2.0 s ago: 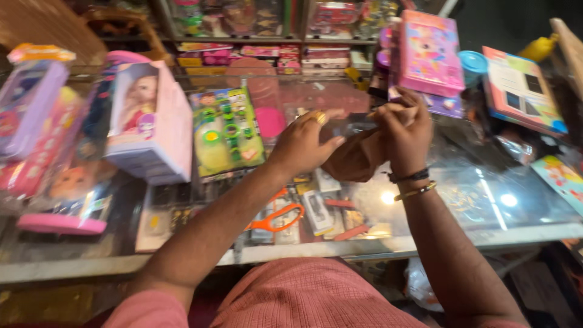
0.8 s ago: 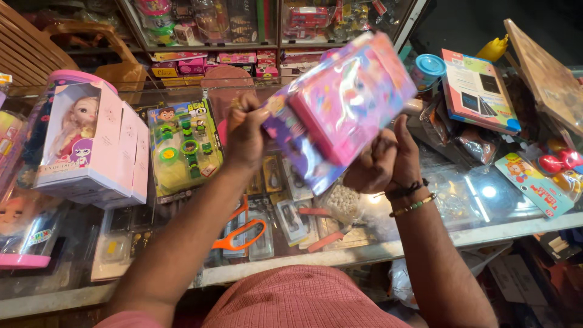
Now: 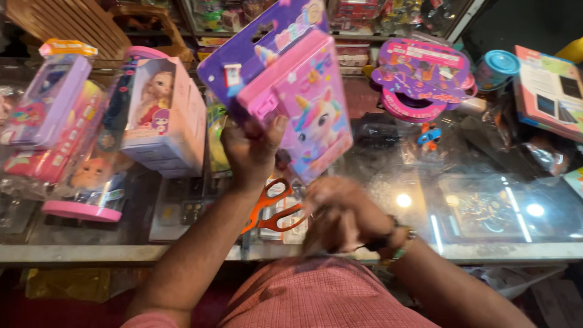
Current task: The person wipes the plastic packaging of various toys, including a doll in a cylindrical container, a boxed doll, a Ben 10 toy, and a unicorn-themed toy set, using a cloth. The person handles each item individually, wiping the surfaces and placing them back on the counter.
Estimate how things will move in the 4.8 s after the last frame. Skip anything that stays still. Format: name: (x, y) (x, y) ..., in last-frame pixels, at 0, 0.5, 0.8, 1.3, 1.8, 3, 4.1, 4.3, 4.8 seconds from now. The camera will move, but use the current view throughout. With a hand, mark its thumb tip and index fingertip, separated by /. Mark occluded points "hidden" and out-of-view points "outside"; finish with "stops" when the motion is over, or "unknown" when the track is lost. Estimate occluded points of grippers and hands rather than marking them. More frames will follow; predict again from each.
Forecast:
brown cloth: (330, 231) (366, 83) (368, 93) (378, 78) (355, 72) (322, 139) (320, 148) (327, 75) (333, 148)
pink unicorn pencil box pack: (287, 96) (319, 100) (331, 64) (339, 50) (315, 120) (260, 58) (253, 65) (267, 58) (276, 57)
left hand: (279, 124)/(265, 144) (326, 130)/(310, 109) (318, 132)/(314, 122) (333, 127)/(323, 109) (305, 114)/(296, 134) (182, 57)/(199, 46) (231, 89)/(231, 84) (273, 100)/(273, 108) (226, 85)/(229, 73)
right hand: (325, 189)/(314, 188) (350, 59)/(359, 43) (287, 138)/(281, 115) (277, 107)/(282, 83) (348, 95)/(356, 80) (321, 142)/(329, 127) (310, 143)/(315, 92) (296, 90)/(326, 36) (349, 119)/(361, 103)

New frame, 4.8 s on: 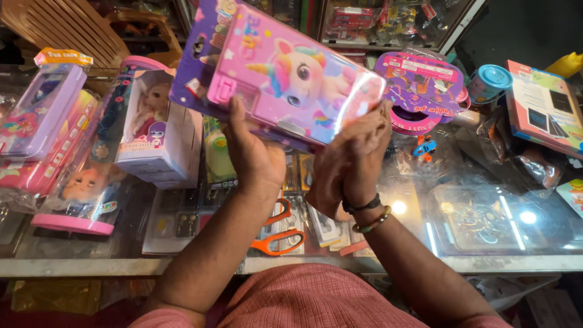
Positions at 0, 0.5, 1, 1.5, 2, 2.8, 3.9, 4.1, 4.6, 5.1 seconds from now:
brown cloth: (339, 164) (395, 88) (339, 127) (317, 154) (258, 190) (319, 222) (292, 119) (318, 171) (320, 185) (299, 184)
pink unicorn pencil box pack: (282, 77) (305, 104) (291, 94) (277, 98) (289, 92) (323, 123) (328, 124) (315, 137) (307, 133) (292, 122)
left hand: (233, 103)/(235, 90) (261, 157)/(261, 124) (272, 173)/(270, 149) (276, 166)/(276, 149) (265, 165)/(268, 152) (292, 188)/(306, 156) (274, 183)/(264, 160) (268, 187)/(258, 164) (256, 182)/(251, 164) (233, 169)/(236, 149)
right hand: (355, 135)/(367, 118) (402, 43)/(393, 33) (345, 70)/(378, 34) (311, 103)/(337, 62) (288, 221)/(279, 216) (344, 112)/(327, 110) (311, 148)/(308, 122) (332, 175)/(317, 156) (324, 176)/(325, 150) (313, 193)/(300, 177)

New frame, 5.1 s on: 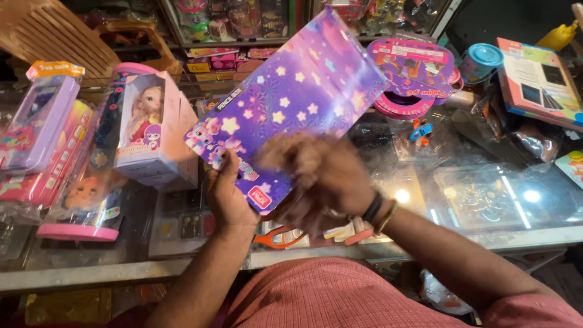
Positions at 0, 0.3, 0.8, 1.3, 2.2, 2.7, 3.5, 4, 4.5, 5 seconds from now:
brown cloth: (296, 169) (338, 116) (337, 198) (314, 114) (312, 159) (367, 107) (335, 69) (369, 150) (327, 172) (301, 181)
pink unicorn pencil box pack: (287, 108) (298, 97) (314, 97) (257, 121) (267, 111) (293, 124) (315, 153) (315, 173) (274, 90) (237, 125)
left hand: (230, 156)/(232, 137) (252, 149)/(250, 131) (260, 177)/(261, 141) (234, 136)/(235, 125) (234, 120)/(244, 113) (274, 130)/(278, 123) (292, 156)/(297, 141) (264, 148)/(281, 153) (219, 168)/(240, 142) (251, 193)/(233, 167)
right hand: (310, 178)/(297, 162) (316, 129)/(350, 92) (339, 103)/(345, 70) (297, 171)/(303, 123) (324, 188)/(321, 170) (349, 164)/(355, 123) (313, 127)/(326, 70) (363, 147)/(368, 119) (301, 103)/(308, 104) (255, 113)/(265, 130)

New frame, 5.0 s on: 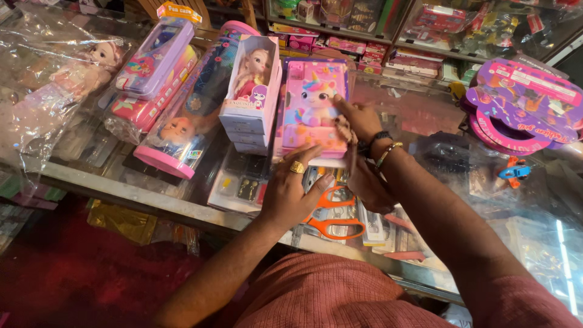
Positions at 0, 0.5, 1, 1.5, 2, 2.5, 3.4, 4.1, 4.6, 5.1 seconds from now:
brown cloth: (364, 178) (389, 174) (419, 196) (536, 198) (434, 194) (438, 105) (519, 148) (525, 165) (500, 141) (461, 190)
pink unicorn pencil box pack: (314, 108) (301, 103) stops
purple beauty makeup kit: (523, 104) (523, 104) (523, 104) (510, 118) (388, 131) (384, 154) (414, 157) (418, 167) (408, 145) (367, 129)
left hand: (329, 176)/(319, 147) (413, 156)/(410, 122) (504, 104)/(486, 112) (446, 117)/(447, 104) (372, 164)/(362, 143) (368, 176)/(371, 165) (376, 186)/(388, 153) (381, 185)/(392, 157) (362, 148)/(359, 120) (316, 122)/(312, 98)
right hand: (338, 99)/(340, 119) (399, 106)/(385, 122) (441, 205)/(456, 180) (572, 190)/(547, 182) (449, 171)/(436, 164) (417, 124)/(426, 83) (553, 144)/(540, 123) (517, 158)/(513, 148) (499, 160)/(496, 141) (466, 176)/(461, 173)

